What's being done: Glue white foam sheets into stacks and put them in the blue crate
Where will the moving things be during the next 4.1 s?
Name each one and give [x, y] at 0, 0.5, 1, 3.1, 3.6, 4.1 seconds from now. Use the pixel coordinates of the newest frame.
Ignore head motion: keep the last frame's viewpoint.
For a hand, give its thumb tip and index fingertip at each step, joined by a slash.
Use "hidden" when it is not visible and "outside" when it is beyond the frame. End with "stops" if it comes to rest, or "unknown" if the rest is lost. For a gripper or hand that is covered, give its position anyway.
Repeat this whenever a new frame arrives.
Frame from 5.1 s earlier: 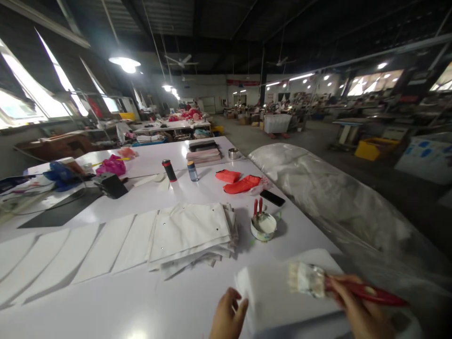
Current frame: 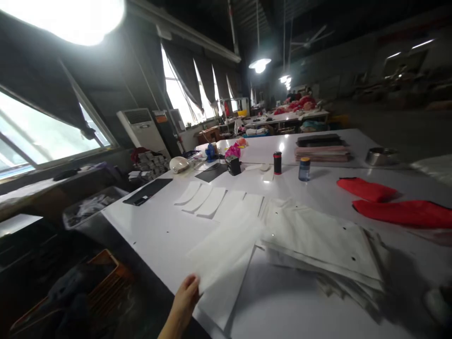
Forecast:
white foam sheet: [222, 245] [204, 257] [209, 253] stops
white foam sheet: hidden hidden outside [198, 236] [200, 235] [201, 234]
left hand: [203, 278]/[200, 279] [180, 286]/[177, 291] outside [183, 273]/[179, 273] unknown

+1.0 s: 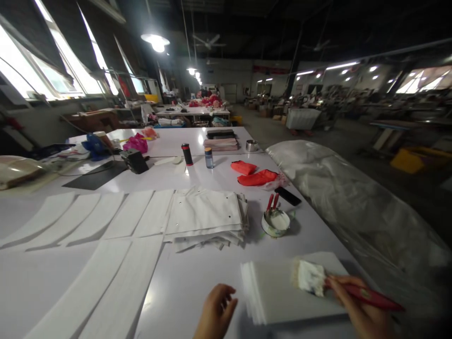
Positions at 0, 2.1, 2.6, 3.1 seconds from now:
white foam sheet: [293, 289] [41, 281] [42, 278] [43, 275]
left hand: [232, 297]/[231, 293] outside unknown

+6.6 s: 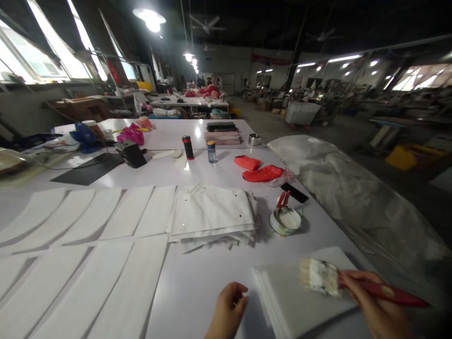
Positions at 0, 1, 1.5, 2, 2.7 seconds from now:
red-handled glue brush: hidden [430, 275] [398, 286] [342, 315] [431, 288]
white foam sheet: [311, 294] [345, 292] [321, 292] [340, 289] [334, 292]
left hand: [245, 297]/[245, 294] [278, 307]/[278, 306] [275, 310]/[272, 308] [277, 306]/[273, 305] [279, 305]/[272, 303]

